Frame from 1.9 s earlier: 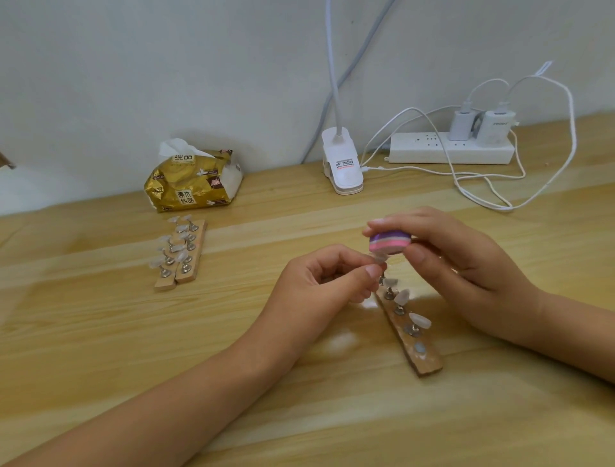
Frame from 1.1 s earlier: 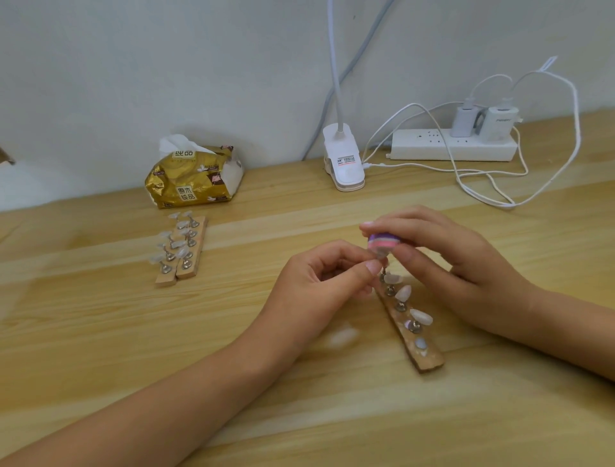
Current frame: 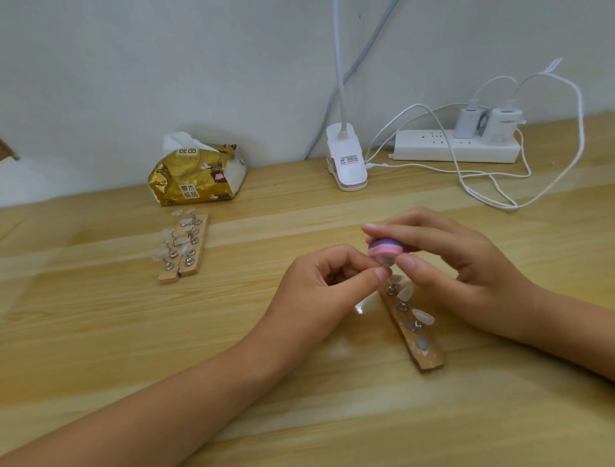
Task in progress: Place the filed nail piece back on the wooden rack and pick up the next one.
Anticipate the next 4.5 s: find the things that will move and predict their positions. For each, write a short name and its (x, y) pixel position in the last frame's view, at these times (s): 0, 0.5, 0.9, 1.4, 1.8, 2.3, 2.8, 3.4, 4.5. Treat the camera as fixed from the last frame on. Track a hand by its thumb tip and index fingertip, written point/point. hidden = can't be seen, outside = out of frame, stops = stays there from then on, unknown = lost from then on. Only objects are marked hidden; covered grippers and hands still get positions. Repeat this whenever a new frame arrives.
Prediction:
pink and purple nail buffer block: (385, 248) (386, 243) (385, 243) (391, 245) (392, 245) (393, 243) stops
false nail tip on a metal stand: (385, 262) (382, 257) (384, 258) (384, 260) (386, 259) (380, 255) (377, 252) (376, 250) (371, 247)
left hand: (388, 272)/(386, 282) (383, 267)/(378, 280) (384, 268)/(383, 277) (386, 267)/(383, 281) (386, 267)/(386, 278) (380, 264)/(379, 274) (379, 262)/(376, 272) (378, 260)/(373, 270) (373, 256)/(369, 266)
right hand: (400, 253)/(372, 222) (392, 244)/(373, 221) (396, 241)/(375, 223) (399, 247)/(374, 225) (399, 247)/(373, 225) (404, 244)/(380, 221) (403, 242)/(379, 221) (402, 242)/(378, 222) (396, 243)/(376, 224)

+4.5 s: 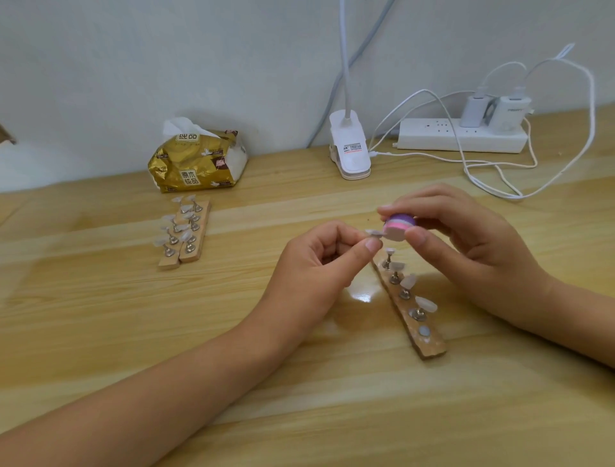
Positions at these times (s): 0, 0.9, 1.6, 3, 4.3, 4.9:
pink and purple nail buffer block: (399, 226) (390, 231) (398, 215) (393, 240) (400, 241) (399, 241)
false nail tip on a metal stand: (375, 234) (377, 239) (382, 237) (371, 239) (377, 248) (380, 248)
left hand: (376, 243)/(372, 253) (379, 247)/(376, 256) (383, 248)/(386, 250) (381, 254)/(372, 254) (379, 259)/(375, 264) (385, 262)/(377, 263)
right hand: (401, 230)/(380, 210) (400, 231)/(375, 211) (403, 218)/(383, 200) (398, 247)/(386, 220) (400, 246)/(391, 218) (398, 250)/(394, 221)

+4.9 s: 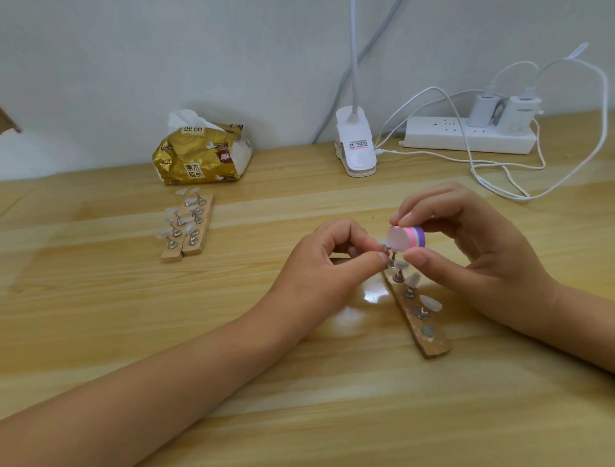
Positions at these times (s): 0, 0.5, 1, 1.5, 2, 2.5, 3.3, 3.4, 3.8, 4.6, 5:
pink and purple nail buffer block: (406, 238) (403, 241) (414, 210) (408, 217) (398, 232) (397, 248) (408, 221) (414, 203) (405, 220) (397, 233) (399, 233)
false nail tip on a metal stand: (385, 246) (387, 249) (388, 231) (385, 230) (384, 240) (385, 247) (384, 233) (383, 229) (387, 234) stops
left hand: (391, 260)/(382, 260) (392, 260)/(382, 261) (391, 247)/(392, 243) (386, 246)/(389, 238) (389, 253)/(390, 251) (394, 256)/(390, 254) (391, 248)/(386, 246) (386, 244)/(387, 239) (386, 249)/(388, 241) (383, 249)/(385, 246) (384, 249)/(384, 245)
right hand: (404, 247)/(401, 218) (400, 250)/(399, 217) (408, 231)/(416, 201) (405, 232)/(403, 204) (398, 244)/(389, 215) (395, 254)/(392, 223) (404, 235)/(404, 204) (407, 220)/(413, 191) (406, 240)/(401, 207) (397, 245)/(395, 215) (398, 244)/(405, 220)

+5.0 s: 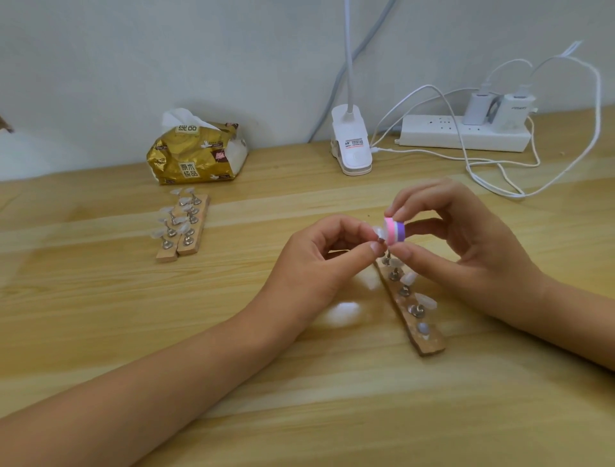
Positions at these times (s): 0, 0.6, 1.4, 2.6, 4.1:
pink and purple nail buffer block: (394, 231) (397, 236) (394, 248) (400, 230) (396, 225)
right hand: (393, 243)/(400, 218) (395, 251)/(400, 224) (391, 253)/(393, 230) (406, 233)/(389, 209) (409, 221)/(392, 201)

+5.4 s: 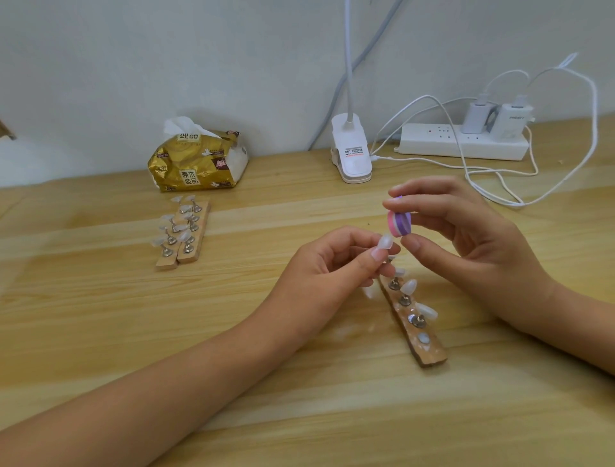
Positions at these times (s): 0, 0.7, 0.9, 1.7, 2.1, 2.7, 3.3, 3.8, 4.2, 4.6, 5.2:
pink and purple nail buffer block: (399, 223) (392, 241) (393, 242) (394, 232) (409, 214) (407, 226) (396, 236) (394, 247) (393, 243) (397, 224) (392, 235)
left hand: (385, 251)/(397, 248) (387, 251)/(390, 254) (389, 255)/(391, 256) (387, 255)/(389, 261) (382, 253)/(391, 254) (380, 250)/(392, 254) (381, 251)/(394, 257) (386, 254)/(387, 257) (390, 254)/(384, 262) (381, 250)/(378, 259) (386, 254)/(385, 262)
right hand: (403, 238)/(388, 204) (399, 244)/(380, 214) (399, 247)/(376, 222) (391, 240)/(378, 220) (418, 221)/(396, 200) (416, 245)/(397, 191) (412, 239)/(379, 218) (403, 247)/(382, 228) (399, 245)/(378, 227) (395, 235)/(381, 209) (399, 241)/(379, 223)

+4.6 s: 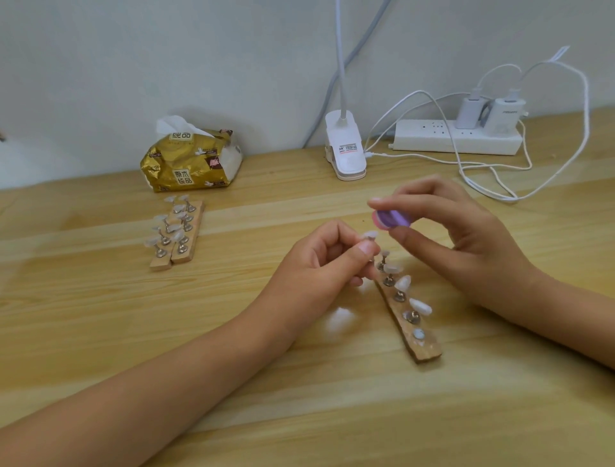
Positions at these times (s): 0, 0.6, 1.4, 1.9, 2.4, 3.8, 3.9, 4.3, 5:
pink and purple nail buffer block: (390, 220) (386, 231) (390, 241) (392, 241) (392, 241) (384, 247) (381, 231) (381, 247) (383, 241)
left hand: (375, 246)/(372, 255) (379, 250)/(378, 258) (384, 251)/(381, 257) (385, 250)/(382, 257) (382, 250)/(378, 256) (385, 249)/(396, 250) (382, 248)/(390, 254) (382, 247)/(385, 262) (379, 250)/(383, 262)
right hand: (389, 231)/(374, 205) (393, 237)/(372, 219) (394, 242)/(372, 229) (394, 241)/(374, 228) (396, 245)/(373, 231) (399, 240)/(365, 230) (398, 234)/(366, 217) (396, 243)/(363, 230) (397, 239)/(362, 229)

